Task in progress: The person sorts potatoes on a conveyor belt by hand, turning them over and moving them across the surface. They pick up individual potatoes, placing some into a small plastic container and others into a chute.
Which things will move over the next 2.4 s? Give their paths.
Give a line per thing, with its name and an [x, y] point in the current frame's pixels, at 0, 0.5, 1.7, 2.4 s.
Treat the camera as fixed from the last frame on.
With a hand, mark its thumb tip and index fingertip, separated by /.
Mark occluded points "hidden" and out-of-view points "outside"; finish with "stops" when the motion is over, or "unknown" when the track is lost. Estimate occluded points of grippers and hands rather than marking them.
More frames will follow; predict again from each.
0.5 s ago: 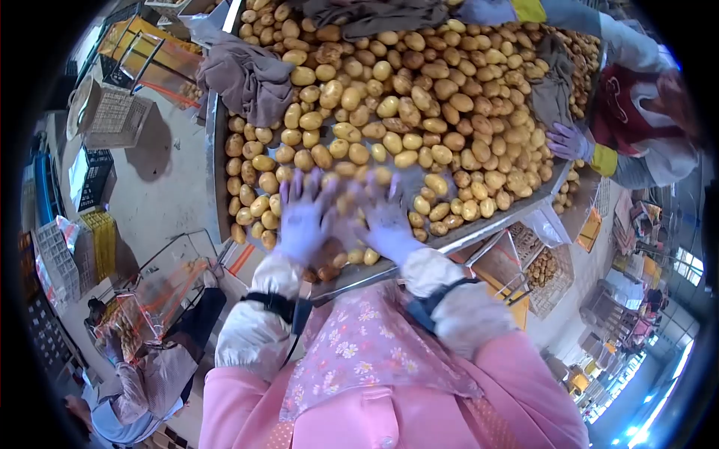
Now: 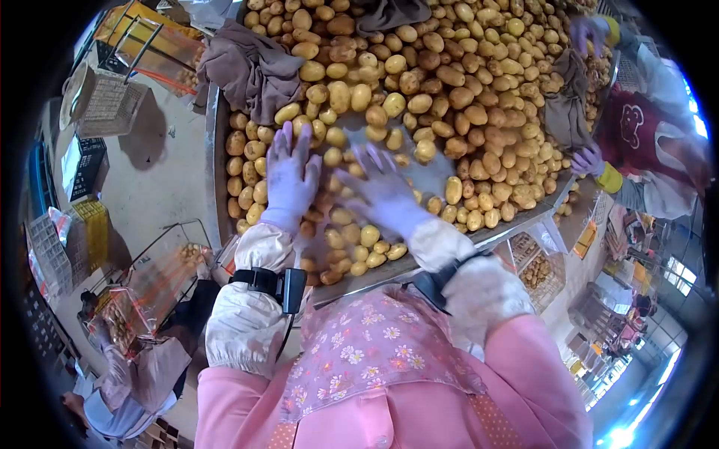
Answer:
bunch of yellow potatoes: [346, 224] [358, 242] hidden hidden
left hand: [312, 161]/[303, 131] [335, 152]/[335, 123] [405, 269]/[421, 229] [424, 272]/[427, 232]
right hand: [350, 203]/[338, 175] [397, 259]/[396, 240] [420, 267]/[407, 246] [433, 262]/[419, 238]

